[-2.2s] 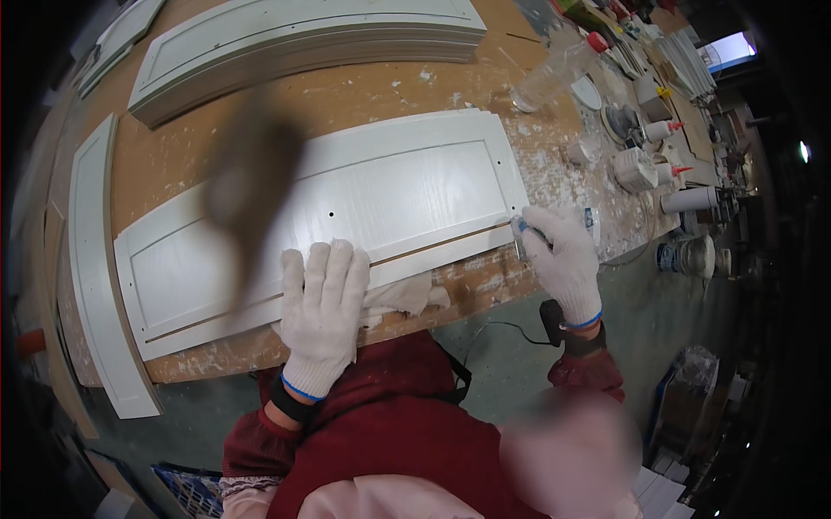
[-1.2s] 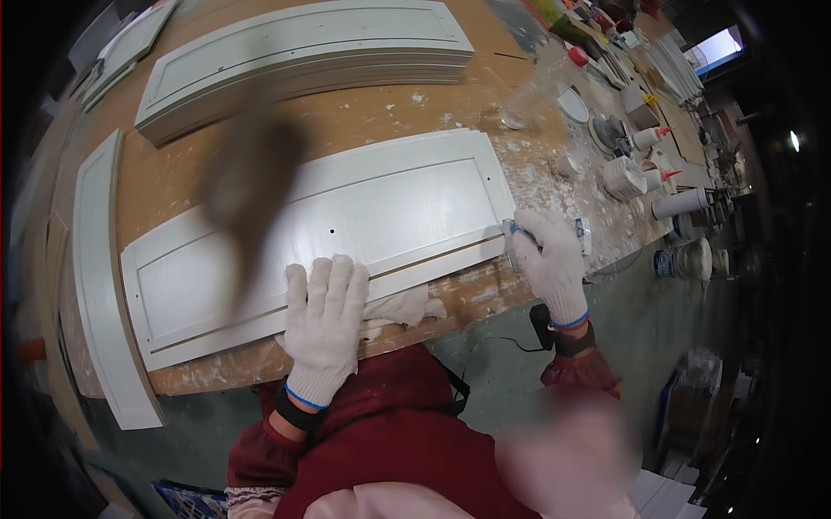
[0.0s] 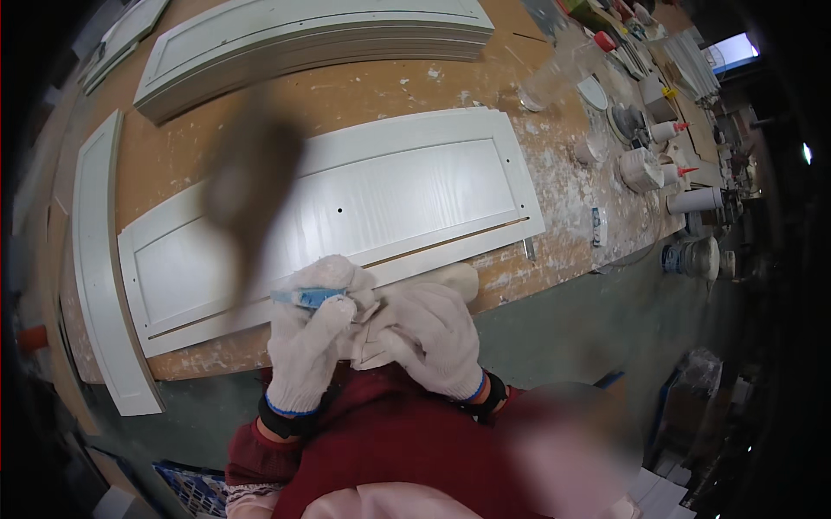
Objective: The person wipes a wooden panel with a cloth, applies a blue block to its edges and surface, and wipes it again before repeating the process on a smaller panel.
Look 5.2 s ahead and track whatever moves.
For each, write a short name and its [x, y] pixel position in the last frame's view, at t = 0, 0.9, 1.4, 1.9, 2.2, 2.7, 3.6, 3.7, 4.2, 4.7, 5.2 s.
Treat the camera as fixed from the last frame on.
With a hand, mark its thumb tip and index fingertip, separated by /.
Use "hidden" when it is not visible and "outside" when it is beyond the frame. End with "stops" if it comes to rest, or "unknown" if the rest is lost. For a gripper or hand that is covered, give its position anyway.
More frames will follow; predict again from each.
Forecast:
small blue block: [312, 298] [355, 326] [358, 323] [360, 323] [359, 320] [360, 320] [315, 364] [304, 381] [271, 359] [288, 324] [294, 329]
cream wiping cloth: [396, 324] [529, 281] [536, 266] [532, 249] [531, 243] [532, 239] [416, 339] [393, 340] [349, 333] [405, 331] [189, 304]
left hand: [340, 301]/[339, 272] [347, 306]/[335, 299] [348, 302]/[337, 290] [348, 302]/[339, 295] [347, 299]/[338, 292] [348, 299]/[338, 290] [319, 352]/[306, 342] [305, 372]/[292, 362] [264, 350]/[248, 339] [276, 315]/[267, 303] [278, 318]/[278, 311]
right hand: [379, 330]/[380, 299] [544, 293]/[545, 254] [539, 254]/[545, 247] [539, 225]/[545, 224] [535, 219]/[543, 221] [530, 208]/[540, 211] [408, 328]/[422, 317] [383, 334]/[390, 318] [339, 339]/[314, 326] [363, 332]/[360, 328] [162, 320]/[153, 306]

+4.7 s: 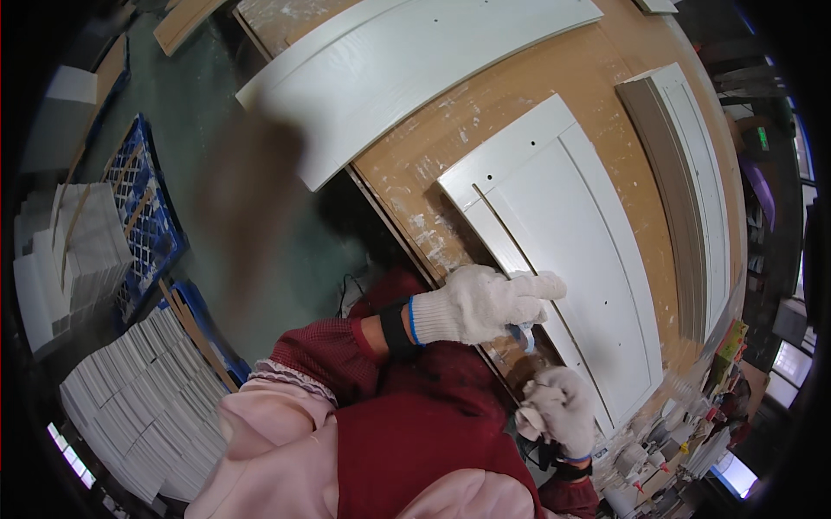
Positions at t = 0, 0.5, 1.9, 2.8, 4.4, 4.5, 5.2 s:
cream wiping cloth: [536, 411] [554, 263] [501, 237] [487, 230] [498, 199] [511, 193] [646, 345]
left hand: [522, 319]/[532, 308] [530, 329]/[530, 322] [522, 326]/[517, 320] [517, 322]/[521, 316] [531, 323]/[556, 310] [528, 321]/[546, 307] [524, 319]/[526, 313]
right hand: [535, 392]/[537, 389] [525, 225]/[526, 197] [479, 230]/[485, 212] [472, 209]/[480, 196] [471, 162]/[478, 151] [478, 147]/[488, 139] [652, 322]/[654, 310]

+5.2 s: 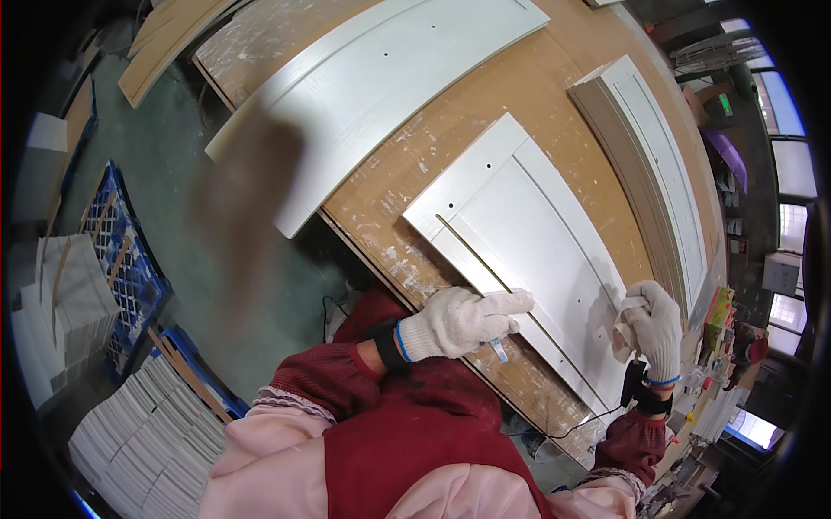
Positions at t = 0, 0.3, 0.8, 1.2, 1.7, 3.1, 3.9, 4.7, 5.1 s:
small blue block: [499, 349] [496, 347] [500, 346] [505, 350] [492, 350] [428, 303] [397, 286] [379, 273] [376, 282]
cream wiping cloth: [627, 331] [592, 333] [456, 212] [419, 232] [590, 299] [612, 244] stops
white grooved wooden panel: [539, 257] [539, 257] [539, 257] [539, 257] [539, 257] [571, 304] [550, 320] [528, 317] [511, 317]
left hand: [502, 328]/[503, 322] [496, 328]/[500, 323] [492, 337]/[505, 326] [490, 329]/[504, 321] [499, 330]/[506, 319] [454, 320]/[462, 286] [432, 300]/[431, 257] [418, 270]/[409, 244] [416, 260]/[400, 251]
right hand: [628, 311]/[628, 298] [598, 313]/[598, 298] [453, 207]/[449, 195] [421, 234]/[424, 227] [589, 283]/[594, 264] [559, 374]/[583, 361] [541, 382]/[567, 374] [538, 386]/[556, 376] [533, 393]/[543, 382]

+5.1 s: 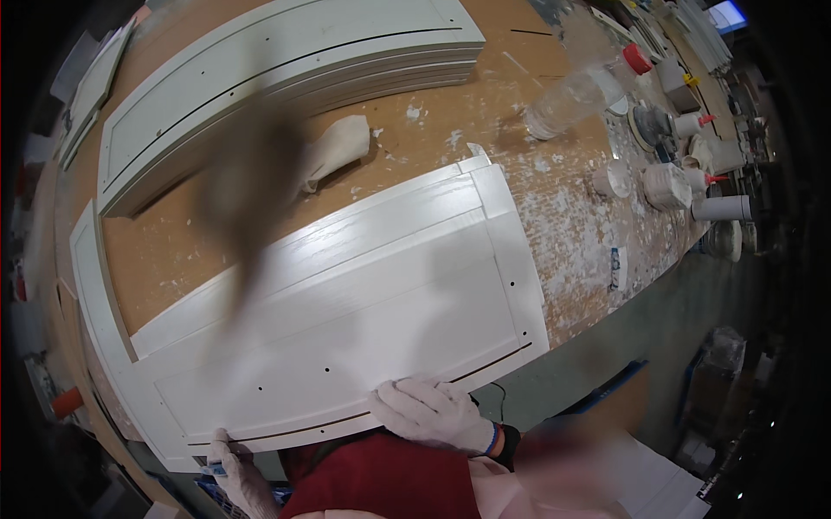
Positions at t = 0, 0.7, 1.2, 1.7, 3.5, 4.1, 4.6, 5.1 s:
small blue block: [214, 468] [231, 456] [305, 327] [368, 280] [410, 278] [403, 273] [302, 305] [240, 467]
cream wiping cloth: [334, 151] [334, 151] [293, 144] [737, 226] [519, 231] [556, 158] [368, 126] [368, 126]
white grooved wooden panel: [318, 353] [308, 357] [297, 383] [327, 362] [349, 361] [345, 344] [330, 358] [315, 349]
left hand: [213, 437]/[217, 430] [252, 450]/[239, 423] [295, 337]/[291, 305] [367, 292]/[366, 262] [392, 284]/[404, 247] [393, 284]/[403, 243] [319, 321]/[317, 273] [237, 440]/[234, 426]
right hand: [394, 396]/[374, 394] [421, 402]/[409, 376] [325, 153]/[327, 136] [732, 277]/[746, 241] [499, 239]/[499, 231] [606, 134]/[596, 100] [527, 237]/[536, 153] [443, 392]/[434, 370]

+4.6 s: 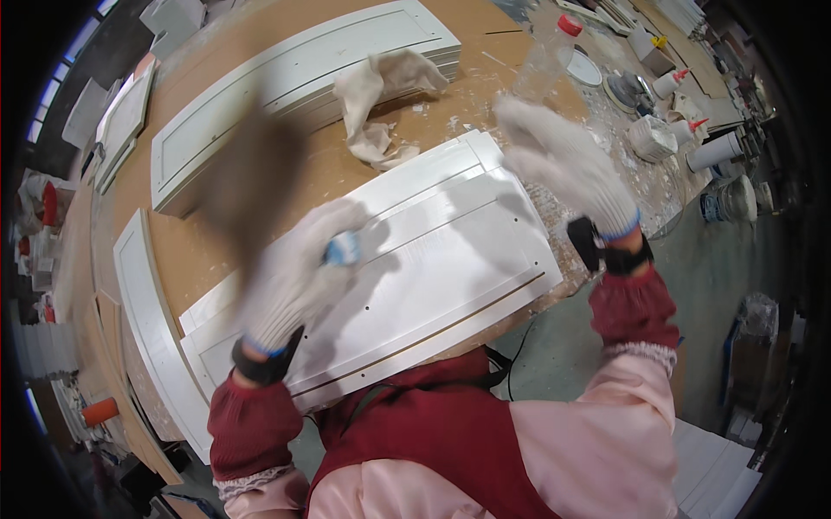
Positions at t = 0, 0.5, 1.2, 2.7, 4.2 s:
small blue block: [341, 250] [280, 437] [314, 347] [516, 179] [521, 198]
white grooved wooden panel: [366, 296] [353, 306] [328, 313] [366, 309] [365, 310]
left hand: [356, 264]/[352, 223] [278, 410]/[276, 397] [350, 355]/[338, 349] [321, 383]/[325, 365] [321, 385]/[324, 366]
right hand: [505, 163]/[501, 109] [472, 335]/[459, 307] [370, 363]/[352, 331] [518, 189]/[515, 162] [521, 208]/[520, 182]

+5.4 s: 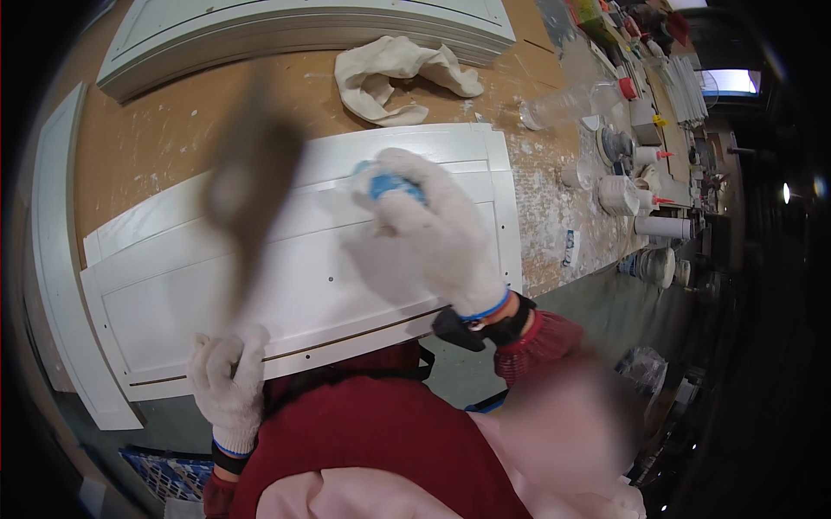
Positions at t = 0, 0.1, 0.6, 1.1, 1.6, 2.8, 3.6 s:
small blue block: [388, 187] [326, 196] [513, 162] [552, 209] [541, 234] [283, 383] [256, 401]
cream wiping cloth: [396, 74] [396, 74] [396, 74] [396, 74] [396, 74] [415, 89] [445, 136]
white grooved wooden panel: [309, 274] [311, 272] [307, 272] [305, 280] [299, 287] [300, 271] [291, 279]
left hand: [242, 352]/[253, 331] [243, 351]/[255, 330] [245, 345]/[255, 330] [242, 359]/[249, 339] [239, 363]/[240, 335] [282, 368]/[268, 359] [281, 383]/[255, 371]
right hand: [386, 200]/[379, 166] [335, 205]/[326, 173] [509, 173]/[505, 152] [551, 217]/[551, 192] [533, 245]/[538, 215] [389, 91]/[377, 86] [437, 212]/[437, 207]

